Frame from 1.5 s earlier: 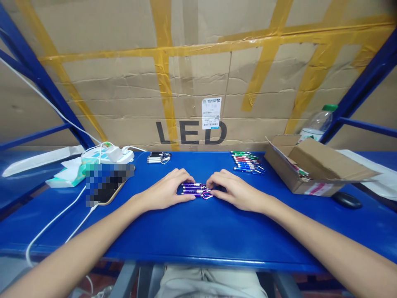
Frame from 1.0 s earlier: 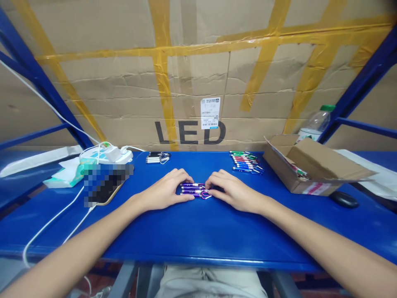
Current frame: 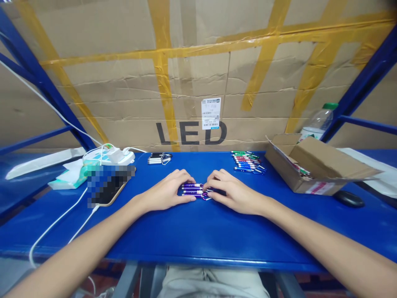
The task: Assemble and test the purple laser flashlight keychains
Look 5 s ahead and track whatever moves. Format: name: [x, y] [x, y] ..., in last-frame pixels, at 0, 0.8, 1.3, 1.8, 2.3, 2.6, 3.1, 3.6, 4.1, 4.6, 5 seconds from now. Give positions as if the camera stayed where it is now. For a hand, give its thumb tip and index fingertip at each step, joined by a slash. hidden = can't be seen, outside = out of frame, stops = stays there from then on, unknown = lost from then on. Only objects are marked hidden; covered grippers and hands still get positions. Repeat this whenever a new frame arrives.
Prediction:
right hand: [208, 194]/[203, 193] [209, 197]/[206, 199] [210, 188]/[206, 189] [214, 178]/[214, 182] [213, 179]/[213, 183] [212, 180]/[212, 185] [212, 179]/[211, 183] [211, 181]/[209, 183] [206, 193]/[201, 185] [216, 175]/[212, 176] [218, 173]/[216, 176]

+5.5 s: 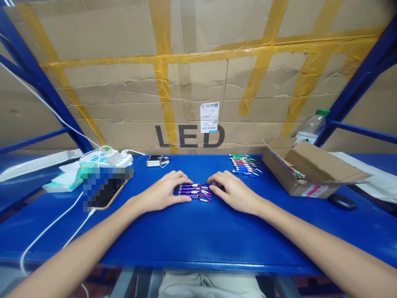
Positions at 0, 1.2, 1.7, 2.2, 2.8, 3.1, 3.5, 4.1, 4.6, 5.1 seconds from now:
bunch of purple laser keychains: [194, 192] [192, 187] [189, 184] [184, 182] [170, 176] [164, 175] [161, 175] [162, 174] [184, 186] [193, 191]
left hand: [193, 199]/[196, 184] [192, 192]/[193, 181] [189, 190]/[191, 178] [182, 187]/[185, 178] [168, 180]/[168, 174] [162, 179]/[161, 174] [157, 178]/[159, 172] [158, 177]/[160, 173] [187, 191]/[189, 180] [201, 201]/[202, 185]
right hand: [211, 185]/[208, 186] [252, 169]/[245, 166] [256, 166]/[250, 164] [252, 165]/[249, 164] [248, 163]/[247, 165] [243, 165]/[243, 167] [241, 166]/[241, 168] [241, 166]/[241, 167] [224, 173]/[223, 177] [205, 199]/[204, 200]

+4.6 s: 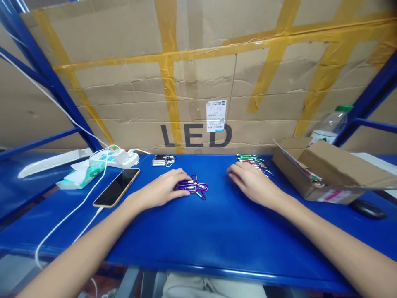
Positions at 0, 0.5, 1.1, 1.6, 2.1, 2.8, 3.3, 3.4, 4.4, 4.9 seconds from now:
bunch of purple laser keychains: [189, 186] [198, 192] [205, 192] stops
left hand: [192, 192]/[195, 181] [207, 202]/[207, 186] [197, 184]/[200, 175] [167, 150]/[191, 155] [165, 150]/[191, 159] [167, 150]/[191, 160] [176, 160]/[192, 160] [176, 160]/[192, 160] [173, 153]/[192, 162] [171, 152]/[191, 161]
right hand: [231, 174]/[230, 178] [211, 201]/[209, 202] [216, 189]/[214, 188] [215, 195]/[211, 196] [218, 191]/[218, 195] [219, 191]/[218, 192] [222, 189]/[220, 188] [220, 195]/[220, 197] [221, 194]/[223, 196] [222, 193]/[224, 194]

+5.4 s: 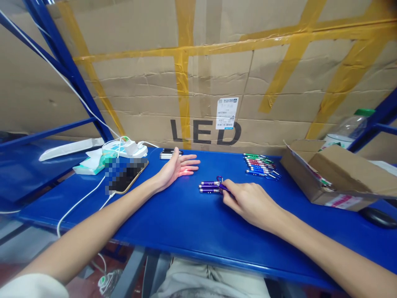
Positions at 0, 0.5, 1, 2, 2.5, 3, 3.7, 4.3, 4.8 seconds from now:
purple laser keychain: [226, 189] [227, 188] [228, 187] [228, 182] [227, 185] [227, 183] [230, 184] [241, 173] [245, 167]
right hand: [225, 191]/[227, 193] [225, 191]/[225, 190] [225, 190]/[225, 191] [227, 184]/[227, 188] [225, 188]/[225, 191] [226, 187]/[226, 190] [228, 185]/[229, 188] [237, 173]/[237, 178] [242, 167]/[240, 174]

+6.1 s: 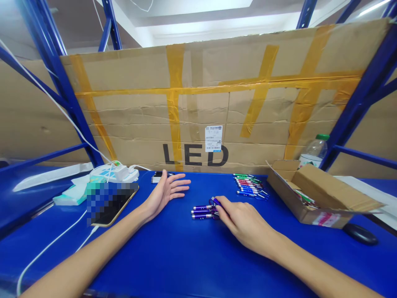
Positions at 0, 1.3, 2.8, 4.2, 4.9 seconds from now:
purple laser keychain: [218, 204] [213, 219] [219, 206] [213, 228] [211, 239]
right hand: [217, 208]/[213, 205] [214, 221]/[208, 223] [216, 210]/[209, 203] [212, 231]/[204, 229] [210, 226]/[203, 224]

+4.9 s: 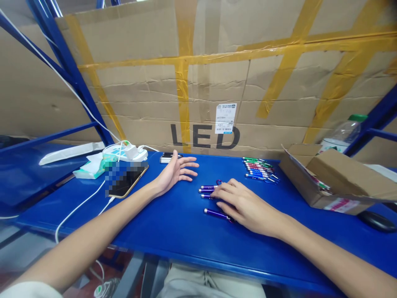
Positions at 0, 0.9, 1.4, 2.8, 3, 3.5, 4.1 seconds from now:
purple laser keychain: [212, 197] [225, 185] [231, 182] [233, 186] [232, 191] stops
right hand: [218, 203]/[211, 201] [224, 190]/[216, 184] [228, 184]/[224, 179] [228, 185]/[223, 183] [226, 189]/[221, 187] stops

